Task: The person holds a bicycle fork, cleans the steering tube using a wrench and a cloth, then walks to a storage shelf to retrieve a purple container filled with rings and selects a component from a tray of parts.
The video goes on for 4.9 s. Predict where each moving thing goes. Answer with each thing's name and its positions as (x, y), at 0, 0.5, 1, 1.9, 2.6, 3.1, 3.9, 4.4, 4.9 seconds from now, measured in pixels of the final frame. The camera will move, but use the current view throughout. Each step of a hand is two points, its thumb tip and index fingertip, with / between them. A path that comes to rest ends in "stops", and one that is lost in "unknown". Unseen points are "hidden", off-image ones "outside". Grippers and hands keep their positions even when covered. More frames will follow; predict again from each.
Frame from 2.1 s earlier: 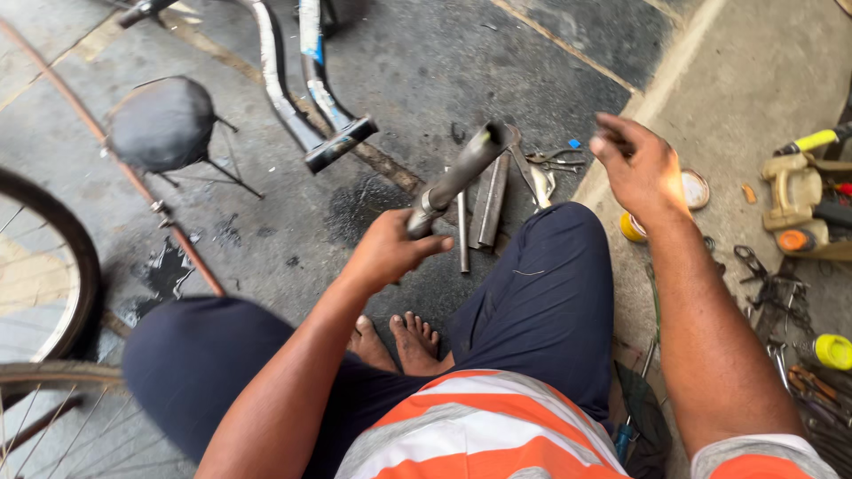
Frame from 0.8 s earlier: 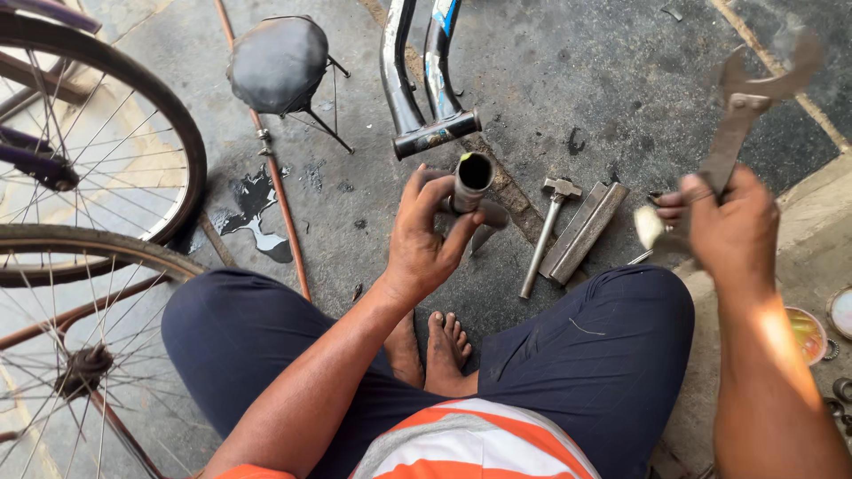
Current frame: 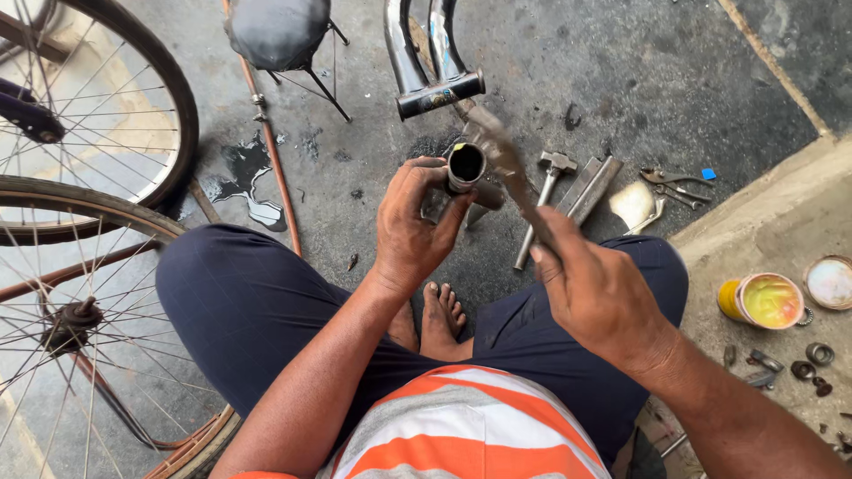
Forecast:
grey metal bicycle fork: (461, 190) (461, 190) (462, 182) (481, 122) (432, 132) (429, 161) (435, 177) stops
large flat double-ended wrench: (526, 200) (512, 211) (522, 206) (591, 239) (540, 271) (500, 206) (492, 208) (490, 243) (493, 230)
left hand: (472, 194)/(449, 175) (473, 198)/(453, 175) (472, 193)/(452, 170) (470, 139)/(457, 121) (462, 146)/(450, 135) (457, 195)/(443, 187) (440, 179)/(432, 148) (439, 173)/(428, 144) (440, 177)/(431, 151)
right hand: (537, 258)/(538, 207) (524, 239)/(526, 208) (526, 242)/(528, 210) (579, 249)/(571, 229) (539, 271)/(534, 243) (472, 215)/(484, 184) (492, 209)/(501, 173) (485, 256)/(504, 210) (492, 239)/(504, 206)

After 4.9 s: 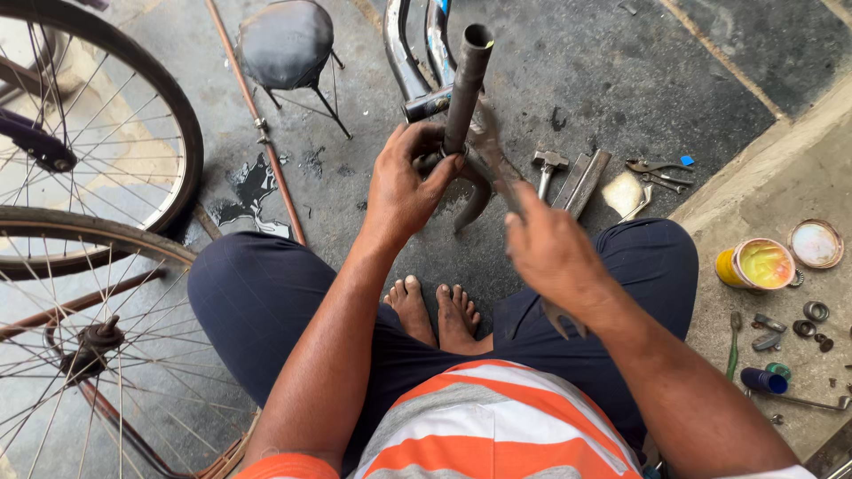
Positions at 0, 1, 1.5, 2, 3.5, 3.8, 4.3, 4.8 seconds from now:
grey metal bicycle fork: (455, 157) (521, 100) outside (766, 46) (764, 160) stops
black, white and blue bicycle frame: (419, 47) (419, 47) (419, 47) (419, 47) (419, 47) outside outside outside
left hand: (460, 158)/(449, 136) (521, 128)/(526, 78) (445, 124)/(445, 133) (521, 176)/(513, 171) (351, 44)/(364, 68) (359, 22)/(398, 40) outside outside
right hand: (512, 213)/(518, 184) (542, 217)/(525, 185) (549, 108)/(555, 99) (702, 69)/(702, 73) (496, 112)/(505, 72) (410, 92)/(388, 67) (377, 31)/outside (471, 87)/(507, 35)

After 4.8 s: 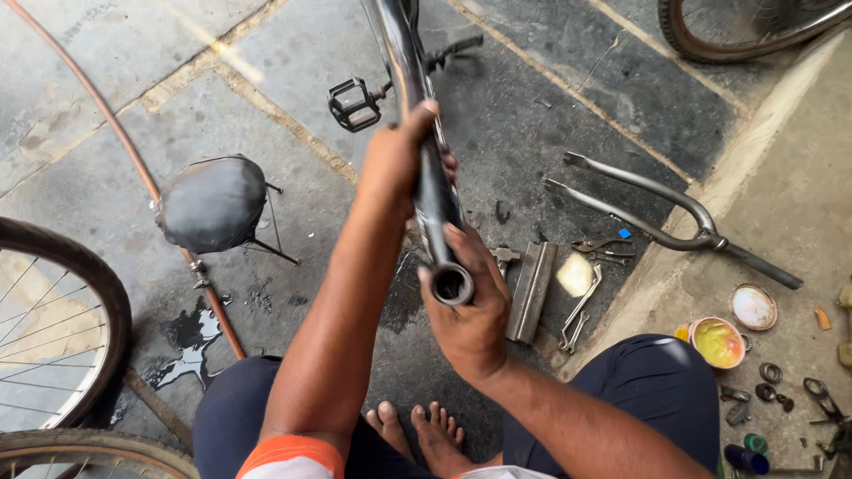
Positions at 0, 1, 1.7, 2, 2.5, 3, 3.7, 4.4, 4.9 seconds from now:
grey metal bicycle fork: (699, 234) (699, 234) (699, 234) (703, 227) (687, 199) (601, 226) (629, 175) (571, 195) (484, 256)
black, white and blue bicycle frame: (415, 113) (514, 123) (564, 42) (553, 45) outside outside (621, 12) (572, 26) (504, 93)
left hand: (429, 108)/(427, 133) (491, 214)/(486, 167) (589, 106)/(580, 76) (601, 85)/(589, 46) outside outside (639, 9)/outside (563, 76)/(579, 8) (577, 230)/(539, 116)
right hand: (422, 275)/(451, 230) (506, 267)/(559, 205) (642, 232)/(631, 244) (671, 213)/(665, 212) (598, 243)/(593, 232) (523, 275)/(528, 263) (528, 226)/(539, 213) (481, 239)/(499, 220) (424, 276)/(439, 262)

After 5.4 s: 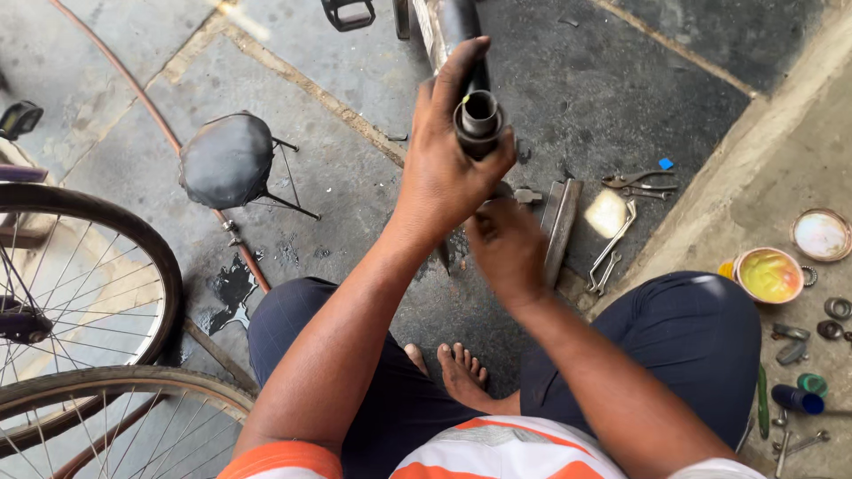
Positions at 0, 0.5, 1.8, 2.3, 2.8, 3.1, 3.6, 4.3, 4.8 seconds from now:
grey metal bicycle fork: (482, 197) (490, 201) (441, 232) (469, 231) (485, 228) (493, 225) (469, 223) (464, 242) (465, 239)
black, white and blue bicycle frame: (453, 33) (431, 34) (431, 74) (429, 150) (425, 159) (433, 154) (419, 112) (432, 78) (451, 112)
knurled metal headset ring: (808, 275) (808, 275) (808, 275) (808, 275) (808, 275) (809, 279) outside (471, 136) (458, 154)
left hand: (502, 140)/(472, 52) (496, 153)/(466, 52) (461, 167)/(432, 105) (437, 179)/(430, 178) (456, 200)/(451, 185) (463, 199)/(453, 181) (449, 201)/(445, 191) (469, 212)/(454, 211) (472, 213)/(456, 218)
right hand: (466, 219)/(481, 215) (465, 207)/(468, 202) (608, 280)/(621, 248) (829, 395)/(843, 390) (793, 296)/(826, 276) (780, 291)/(811, 276) outside (499, 159)/(483, 98) (498, 174)/(476, 114)

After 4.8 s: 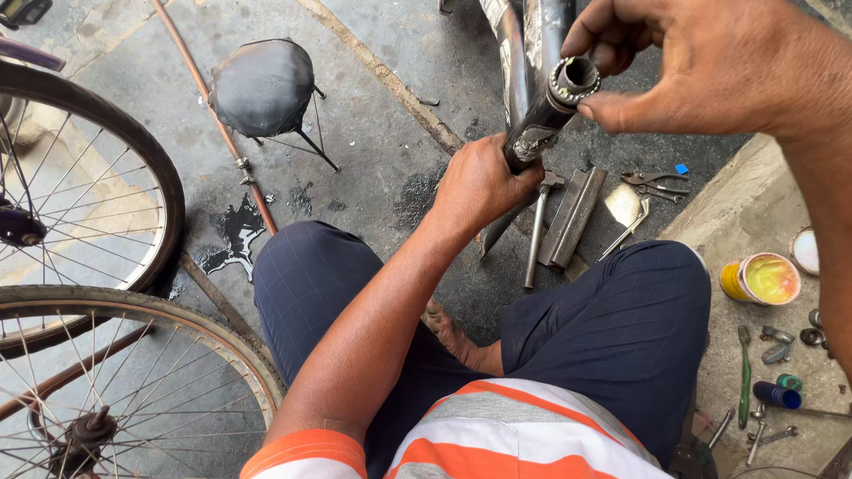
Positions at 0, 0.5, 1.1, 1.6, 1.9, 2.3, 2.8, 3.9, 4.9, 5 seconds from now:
grey metal bicycle fork: (519, 193) (521, 185) (527, 183) (530, 181) stops
black, white and blue bicycle frame: (532, 60) (531, 76) (544, 66) (546, 59) (545, 56) (545, 65) (536, 73) (535, 74) (541, 76) (542, 75)
knurled metal headset ring: (574, 81) (577, 80) (583, 83) (585, 84) (587, 74) (586, 76) (586, 67) (594, 67) (604, 62) (608, 58)
left hand: (533, 167)/(511, 172) (510, 181)/(508, 165) (506, 174)/(511, 154) (509, 171)/(511, 158) (513, 165)/(514, 151) (510, 168)/(518, 151) (504, 167)/(513, 150) (505, 164)/(514, 151) (508, 163)/(517, 150) (511, 161)/(517, 153)
right hand: (595, 116)/(584, 51) (586, 128)/(575, 56) (584, 119)/(588, 57) (582, 117)/(587, 56) (583, 107)/(592, 51) (586, 110)/(590, 47) (597, 100)/(575, 49) (613, 99)/(590, 46) (624, 93)/(600, 45) (625, 89)/(601, 42)

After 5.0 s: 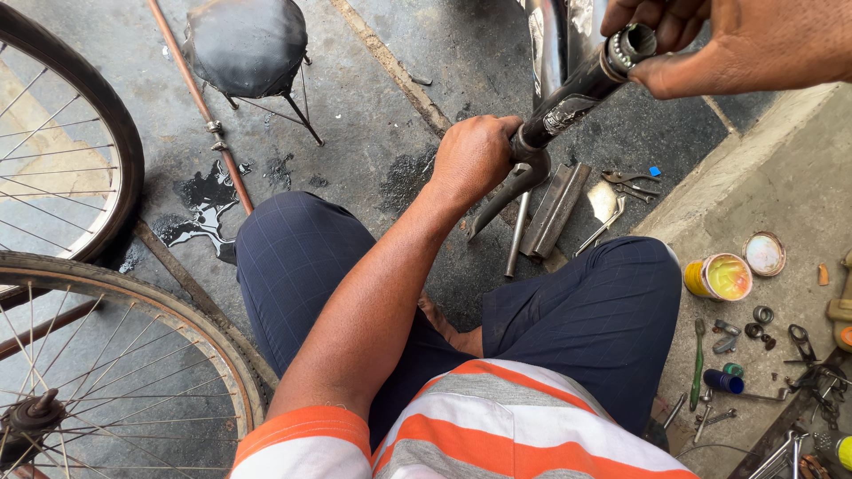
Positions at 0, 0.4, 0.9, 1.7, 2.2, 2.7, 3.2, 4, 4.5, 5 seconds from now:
black, white and blue bicycle frame: (559, 60) (570, 51) outside (565, 77) (565, 77) (565, 77) hidden hidden hidden hidden
knurled metal headset ring: (627, 49) (672, 14) outside (726, 306) (724, 301) stops
open yellow grease tub: (720, 277) (720, 277) (720, 277) (720, 277) (723, 274) (739, 247) (745, 251) stops
left hand: (512, 147)/(518, 140) (511, 150)/(526, 131) (509, 155)/(489, 138) (420, 182)/(421, 117) (417, 201)/(408, 130) (410, 212)/(391, 157) (471, 287)/(467, 252) (511, 300)/(509, 270) stops
right hand: (640, 83)/(621, 32) (697, 77)/(685, 29) outside (720, 317)/(741, 302) (691, 286)/(757, 253) (706, 253)/(783, 229) (720, 440)/(730, 425) outside outside outside

